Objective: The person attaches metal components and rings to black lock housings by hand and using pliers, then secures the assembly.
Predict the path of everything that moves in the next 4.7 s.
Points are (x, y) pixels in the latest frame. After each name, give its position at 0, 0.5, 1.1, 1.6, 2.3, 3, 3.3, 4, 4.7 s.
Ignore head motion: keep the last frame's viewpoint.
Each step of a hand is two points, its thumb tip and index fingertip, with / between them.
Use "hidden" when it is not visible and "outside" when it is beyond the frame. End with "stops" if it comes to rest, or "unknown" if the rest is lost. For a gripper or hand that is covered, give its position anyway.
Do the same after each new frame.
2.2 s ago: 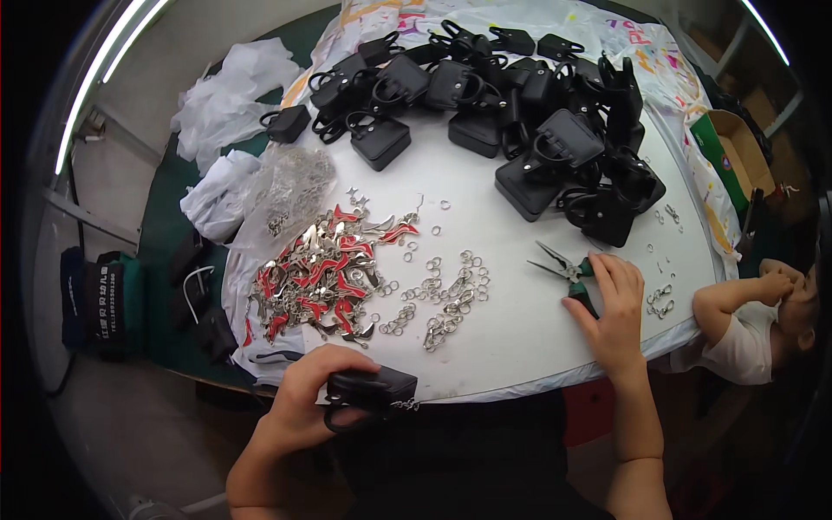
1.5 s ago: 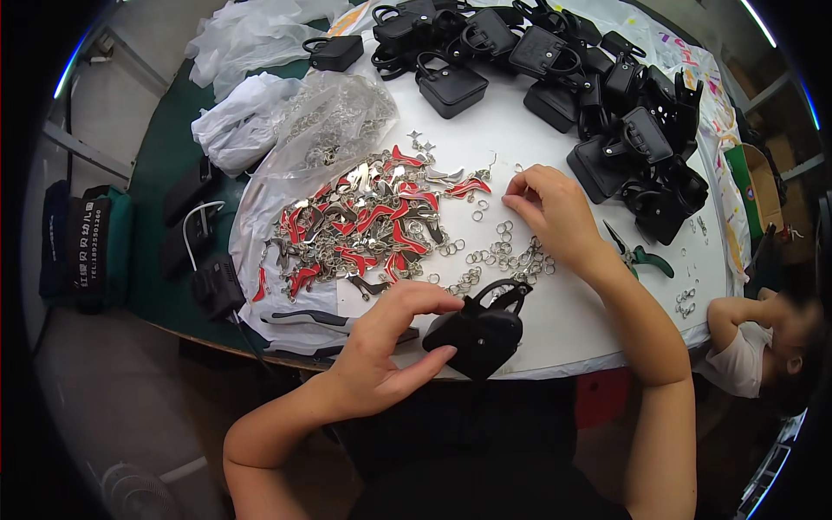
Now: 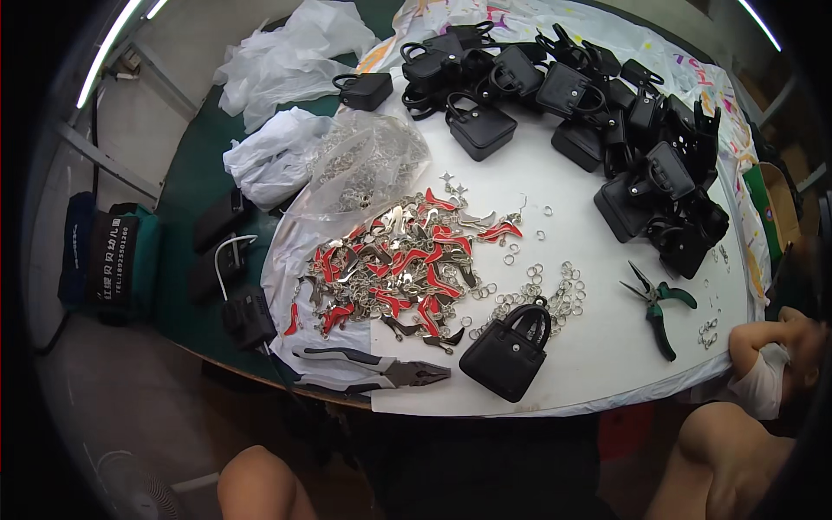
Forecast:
black mini handbag: (504, 357) (504, 357) (520, 344) (468, 378) (476, 392) stops
black and silver high-heel charm: hidden hidden hidden hidden hidden hidden hidden (430, 304) (452, 326)
small silver jump ring: (539, 235) (539, 235) (528, 231) (523, 239) (529, 248) (529, 245) (516, 277) (502, 324) (493, 333)

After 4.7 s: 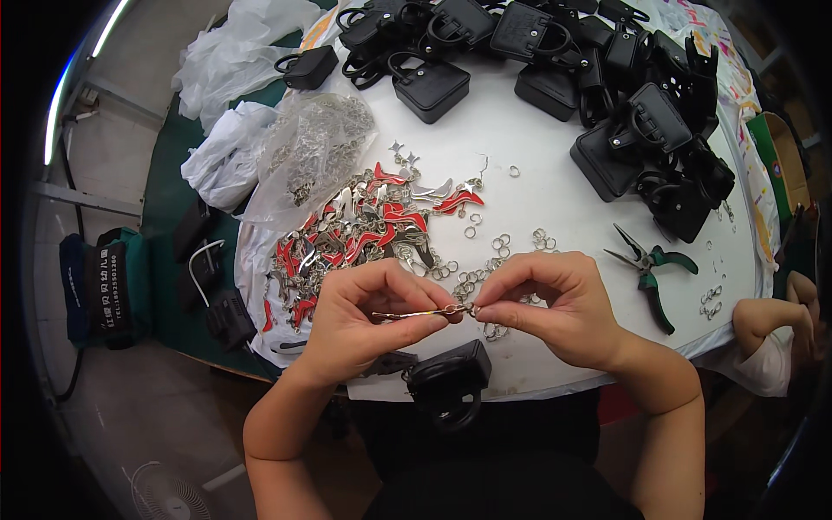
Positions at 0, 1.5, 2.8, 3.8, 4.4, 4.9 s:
black and silver high-heel charm: (413, 313) (512, 288) hidden hidden (482, 336) (521, 345)
small silver jump ring: (472, 311) (509, 286) (464, 346) stops
left hand: (435, 324)/(421, 310) outside (455, 355)/(444, 338) (457, 357)/(443, 327) (462, 364)/(443, 337) (464, 366)/(447, 352)
right hand: (483, 315)/(480, 303) (512, 301)/(514, 286) (472, 353)/(458, 337) (470, 360)/(467, 337) (465, 363)/(459, 343) (478, 360)/(466, 342)

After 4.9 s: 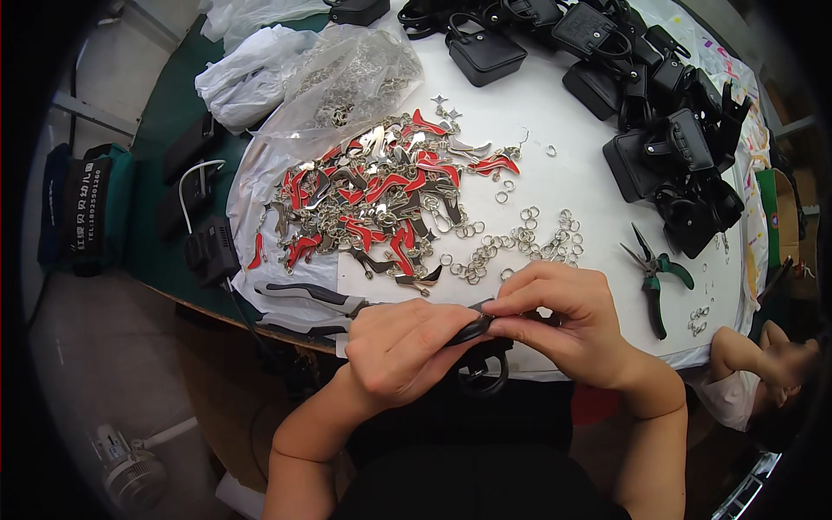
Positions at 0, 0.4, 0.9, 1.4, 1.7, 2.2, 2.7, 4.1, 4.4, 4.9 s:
black mini handbag: (478, 354) (489, 311) (472, 332) (464, 341) (461, 335) (459, 338) (469, 339) (451, 322) (456, 313) (460, 309)
green-handled needle-nose pliers: (651, 268) (651, 268) (651, 268) (651, 268) (651, 268) (651, 268) (651, 268) (564, 375) (565, 368) (563, 365)
grey-handled combination pliers: (335, 312) (335, 312) (362, 315) (349, 306) (392, 364) (390, 375) (405, 375) (380, 362) (383, 354) (390, 348)
black and silver high-heel charm: (546, 316) (535, 376) hidden hidden hidden hidden hidden hidden hidden hidden
small silver jump ring: (485, 316) (513, 328) (507, 370) (495, 379) (484, 377) (476, 388) (491, 387) (469, 371) (476, 354) (481, 345)
left hand: (479, 333)/(471, 312) (475, 345)/(499, 331) (366, 355)/(352, 320) (336, 342)/(305, 327) (331, 383)/(329, 362) (326, 392)/(322, 363) (341, 397)/(327, 374) (310, 385)/(339, 330) (332, 373)/(346, 323) (336, 363)/(351, 311)
right hand: (498, 327)/(489, 306) (520, 346)/(517, 328) (513, 367)/(516, 355) (503, 381)/(506, 370) (493, 381)/(499, 371) (497, 391)/(492, 378) (501, 393)/(507, 378) (589, 396)/(598, 334) (569, 393)/(589, 342) (563, 399)/(586, 349)

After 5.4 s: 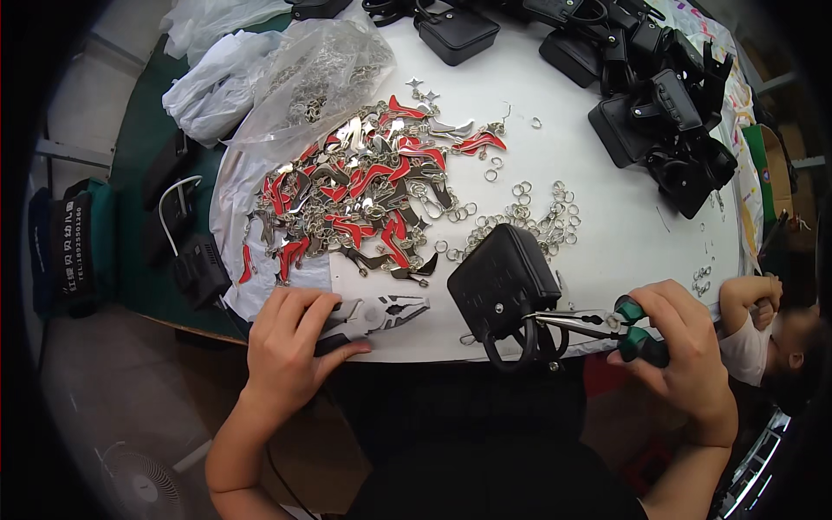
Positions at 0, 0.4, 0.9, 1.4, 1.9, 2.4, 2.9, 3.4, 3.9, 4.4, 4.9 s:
black mini handbag: (504, 283) (495, 283) (318, 358) hidden hidden hidden hidden hidden hidden hidden hidden
green-handled needle-nose pliers: (616, 325) (610, 322) (620, 241) (634, 201) stops
grey-handled combination pliers: (364, 316) (406, 319) (418, 316) stops
red high-heel charm: hidden hidden hidden hidden hidden (455, 133) (491, 125) (506, 156) (500, 163) (464, 191) (541, 180)
small silver jump ring: (530, 316) (519, 316) (297, 327) hidden hidden hidden hidden hidden hidden hidden hidden
small silver jump ring: (490, 175) (490, 175) (490, 175) (490, 175) (485, 173) (534, 185) (553, 187) (537, 207) (550, 206) (552, 206) (592, 177)
left hand: (356, 348)/(335, 301) (417, 349)/(401, 295) (275, 348)/(278, 338) (202, 428)/(202, 396) (423, 252)/(423, 218) (458, 145)/(461, 120) (485, 149)/(471, 145) (505, 174)/(497, 160) (505, 187)/(500, 177) (484, 207)/(481, 195) (455, 42)/(403, 21)
right hand: (608, 359)/(633, 301) (602, 355)/(627, 294) (618, 281)/(633, 225) (636, 224)/(657, 189) (491, 175)/(504, 171) (540, 195)/(533, 187) (552, 196)/(541, 184) (539, 219)/(528, 211) (554, 216)/(542, 204) (552, 219)/(544, 208) (580, 187)/(574, 179)

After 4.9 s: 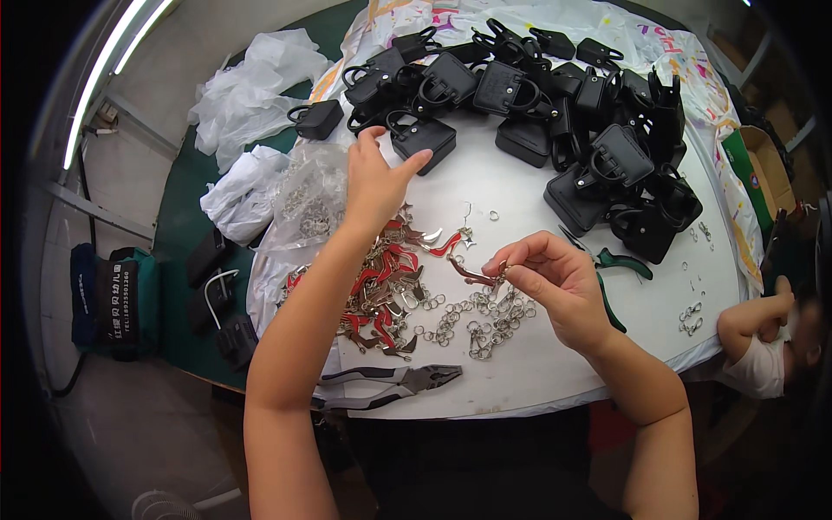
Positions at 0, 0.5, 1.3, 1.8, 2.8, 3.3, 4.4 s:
black mini handbag: (425, 140) (446, 222) (429, 346) (430, 367) (437, 393) (435, 397) (407, 393)
green-handled needle-nose pliers: (599, 261) (599, 261) (599, 261) (599, 261) (599, 261) (599, 261) (528, 392)
grey-handled combination pliers: (400, 382) (400, 382) (400, 382) (396, 391) (387, 409) (392, 410) (360, 404)
red high-heel charm: (476, 274) hidden hidden hidden hidden hidden (464, 389)
small silver jump ring: (504, 269) (516, 258) (476, 333) (469, 342) (467, 401) (467, 404) (440, 401)
left hand: (423, 153)/(382, 138) (436, 242)/(417, 188) (422, 366)/(427, 295) (411, 400)/(405, 377) (365, 438)/(338, 418) (350, 439)/(331, 411) (336, 422)/(316, 382)
right hand: (509, 275)/(506, 268) (525, 262)/(523, 258) (484, 344)/(479, 332) (474, 350)/(476, 336) (470, 403)/(465, 397) (468, 405)/(467, 399) (556, 399)/(544, 353)

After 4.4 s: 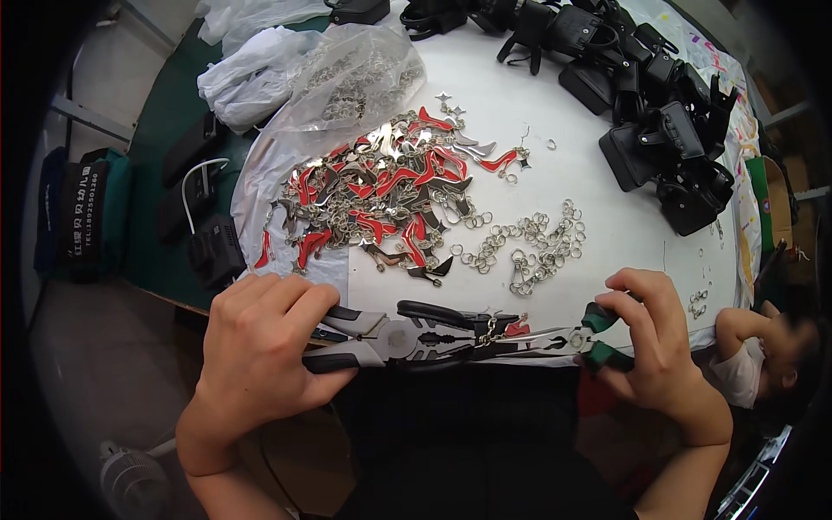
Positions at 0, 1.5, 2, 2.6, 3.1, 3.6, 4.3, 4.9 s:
black mini handbag: (449, 328) (444, 337) (510, 328) (517, 316) (517, 316) (517, 316) (507, 316) (514, 364)
green-handled needle-nose pliers: (582, 339) (577, 339) (647, 214) stops
grey-handled combination pliers: (385, 339) (395, 321) stops
red high-heel charm: (499, 161) (499, 161) (499, 161) (502, 157) (492, 166) (520, 210) (542, 272) hidden
small silver jump ring: (511, 178) (511, 178) (511, 178) (562, 172) (573, 185) (562, 216) (561, 255) (544, 346)
left hand: (340, 361)/(325, 306) (444, 363)/(429, 285) (467, 328)/(537, 310) (509, 165)/(497, 143) (491, 172)/(490, 159) (523, 197)/(525, 192) (496, 355)/(479, 289) (512, 324)/(513, 299)
right hand: (594, 353)/(608, 297) (581, 356)/(590, 302) (590, 235)/(601, 203) (569, 177)/(554, 174) (568, 193)/(554, 180) (559, 225)/(553, 213) (558, 262)/(552, 254) (543, 356)/(546, 344)

